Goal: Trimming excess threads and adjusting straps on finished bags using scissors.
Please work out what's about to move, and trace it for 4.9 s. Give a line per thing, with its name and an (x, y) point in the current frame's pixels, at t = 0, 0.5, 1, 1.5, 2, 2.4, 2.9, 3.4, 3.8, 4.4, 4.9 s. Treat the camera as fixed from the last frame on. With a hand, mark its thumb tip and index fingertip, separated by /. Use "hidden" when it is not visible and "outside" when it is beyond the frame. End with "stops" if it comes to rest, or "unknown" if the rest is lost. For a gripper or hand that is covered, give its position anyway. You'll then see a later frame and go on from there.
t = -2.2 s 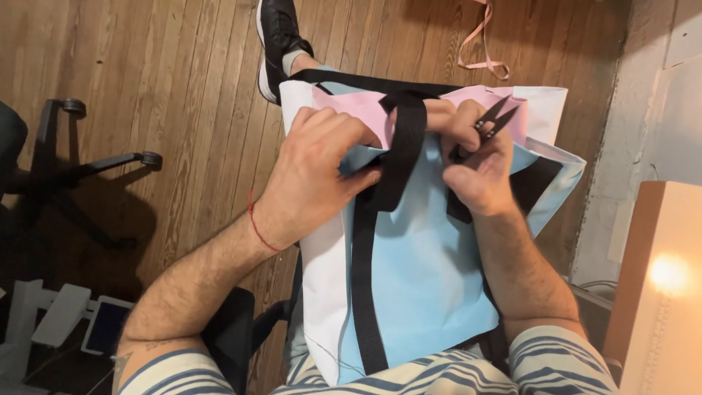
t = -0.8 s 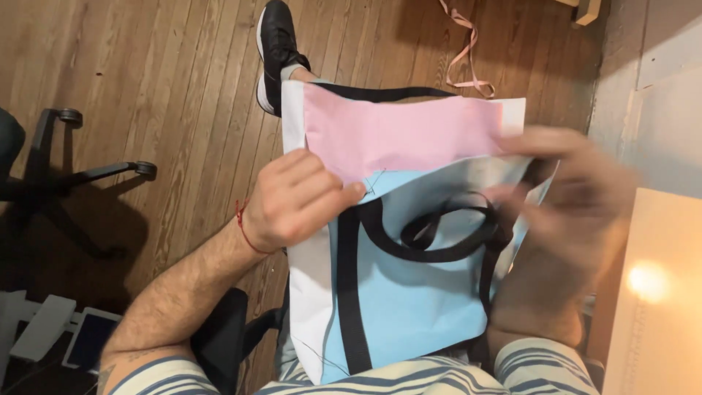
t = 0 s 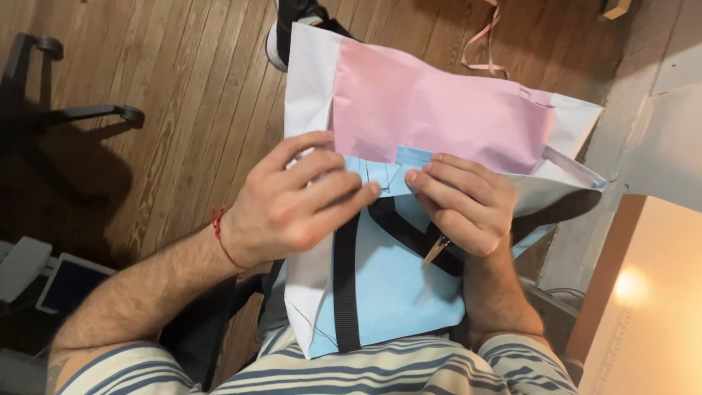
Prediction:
blue, pink and white tote bag with black straps: (422, 195) (426, 182) (430, 180) (431, 176) (433, 172) (434, 170) (434, 166) (439, 167) (436, 165) stops
small black thread snips: (438, 248) (439, 231) (438, 226) (428, 214) (430, 205) (428, 201) (429, 202) (435, 132) (409, 160) (401, 160) (401, 161)
left hand: (356, 199)/(366, 189) (338, 187)/(353, 164) (344, 187)/(348, 164) (333, 176)/(344, 155) (337, 156)/(340, 150) (343, 157)/(356, 144) (358, 168)/(353, 159) (347, 146)/(349, 151) (348, 154)/(352, 155) (355, 171)/(356, 171) (360, 186)/(359, 183)
right hand: (408, 171)/(443, 205) (402, 178)/(424, 190) (404, 185)/(410, 177) (400, 173)/(404, 172) (400, 166)/(408, 167) (396, 164)/(403, 161) (397, 161)/(402, 155) (432, 143)/(429, 132) (404, 175)/(402, 148) (399, 176)/(397, 144) (400, 179)/(398, 143)

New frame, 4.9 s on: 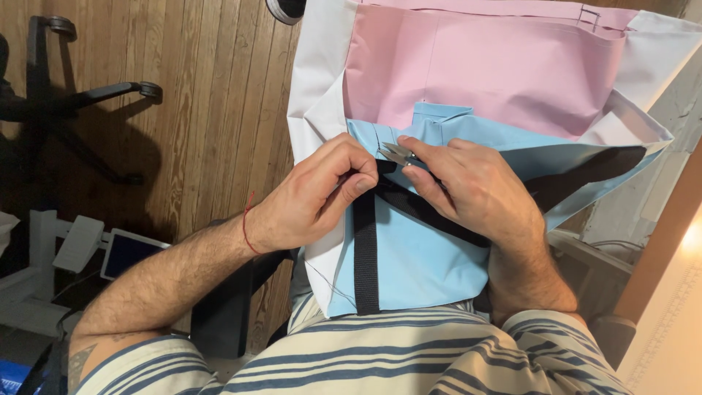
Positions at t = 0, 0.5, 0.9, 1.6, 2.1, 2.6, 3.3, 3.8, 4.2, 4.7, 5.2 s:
blue, pink and white tote bag with black straps: (444, 156) (444, 154) (444, 152) (447, 166) (452, 146) (439, 146) (438, 138) (438, 136) (440, 135) (436, 136) (428, 156)
small black thread snips: (407, 158) (399, 149) (403, 153) (444, 129) (452, 124) (524, 117) (451, 110) (440, 122) (437, 114) (519, 107) (476, 109)
left hand: (367, 181)/(366, 178) (372, 187)/(366, 182) (356, 136)/(356, 136) (155, 49)/(125, 15) (377, 129)/(384, 119) (370, 146)/(372, 141) (370, 143)/(376, 142) (369, 136)/(374, 137) (375, 139)/(375, 138) (363, 122)/(362, 119) (372, 137)/(361, 119)
right hand: (406, 177)/(404, 141) (394, 164)/(394, 134) (399, 169)/(397, 137) (444, 138)/(433, 124) (435, 134)/(443, 99) (539, 126)/(543, 102) (479, 91)/(450, 98) (455, 94)/(431, 116) (458, 90)/(432, 105) (557, 87)/(510, 99) (473, 116)/(480, 94)

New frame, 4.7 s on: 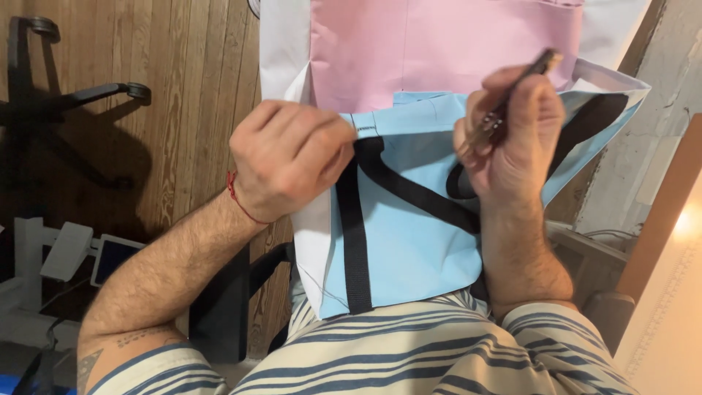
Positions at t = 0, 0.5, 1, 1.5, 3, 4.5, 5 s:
blue, pink and white tote bag with black straps: (420, 143) (413, 162) (408, 161) (404, 159) (406, 154) (425, 138) (414, 149)
small black thread snips: (500, 113) (458, 114) (421, 157) (411, 167) (427, 157) hidden hidden
left hand: (346, 131)/(345, 127) (356, 145)/(344, 127) (354, 149)/(344, 136) (356, 154)/(346, 144) (374, 160)/(366, 133) (297, 242)/(301, 225) (330, 277)/(314, 265)
right hand: (536, 93)/(491, 105) (456, 122)/(461, 99) (404, 167)/(423, 134) (396, 177)/(411, 149) (421, 173)/(429, 144) (492, 67)/(497, 54) unknown

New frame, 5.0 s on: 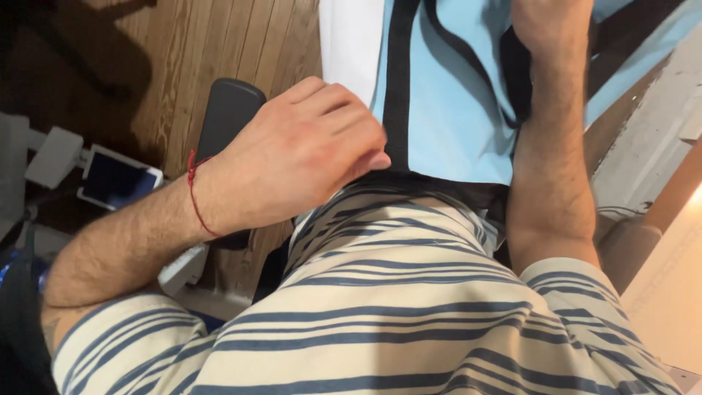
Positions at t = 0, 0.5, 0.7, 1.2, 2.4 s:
small black thread snips: hidden hidden hidden (414, 149) (413, 198)
left hand: (382, 168)/(366, 154) (414, 94)/(392, 89) (412, 96)/(394, 91) (423, 115)/(403, 105) outside

